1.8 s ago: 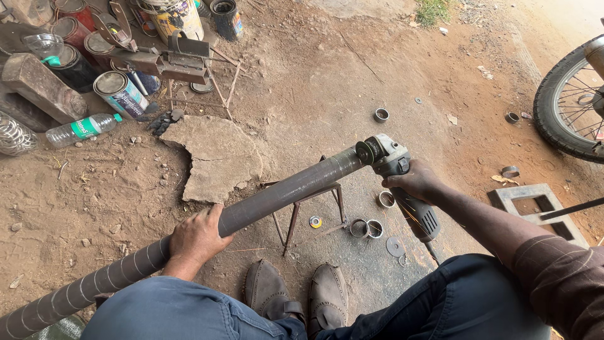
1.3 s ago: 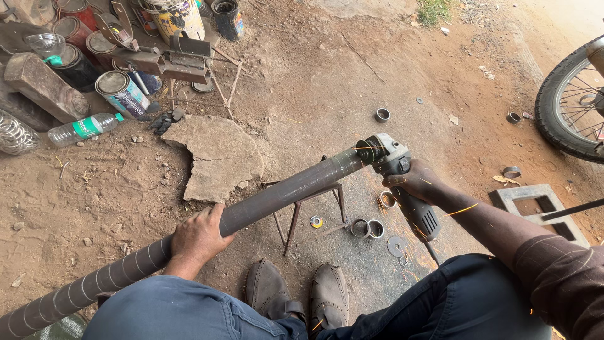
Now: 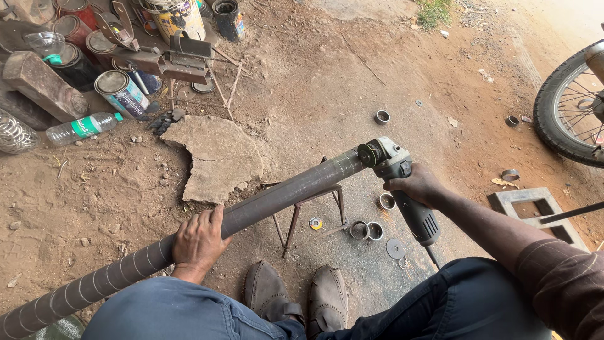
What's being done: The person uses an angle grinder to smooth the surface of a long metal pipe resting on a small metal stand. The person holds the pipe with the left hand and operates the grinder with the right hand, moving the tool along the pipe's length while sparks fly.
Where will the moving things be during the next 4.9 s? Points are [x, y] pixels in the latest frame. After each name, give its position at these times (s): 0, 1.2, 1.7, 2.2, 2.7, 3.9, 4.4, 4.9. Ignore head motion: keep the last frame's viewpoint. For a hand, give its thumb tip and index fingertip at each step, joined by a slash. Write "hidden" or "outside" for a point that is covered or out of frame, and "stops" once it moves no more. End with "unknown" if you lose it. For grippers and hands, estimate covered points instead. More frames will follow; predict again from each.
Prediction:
left hand: [231, 240]/[220, 206] [231, 241]/[220, 207] [234, 238]/[222, 216] [231, 240]/[218, 206] [232, 240]/[221, 206] [214, 244]/[217, 223] stops

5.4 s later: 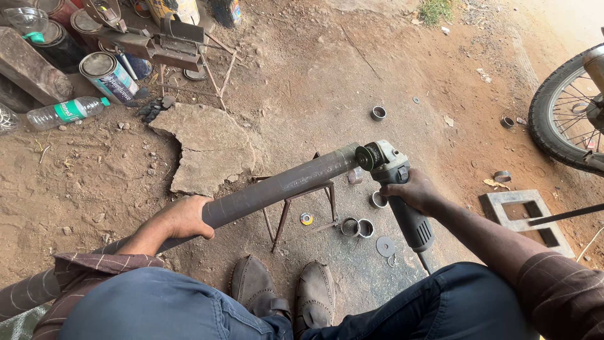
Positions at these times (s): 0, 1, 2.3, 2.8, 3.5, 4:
long metal pipe: [227, 209] [230, 209] [200, 219] stops
left hand: [209, 238]/[213, 214] [212, 237]/[213, 208] [251, 215]/[245, 193] stops

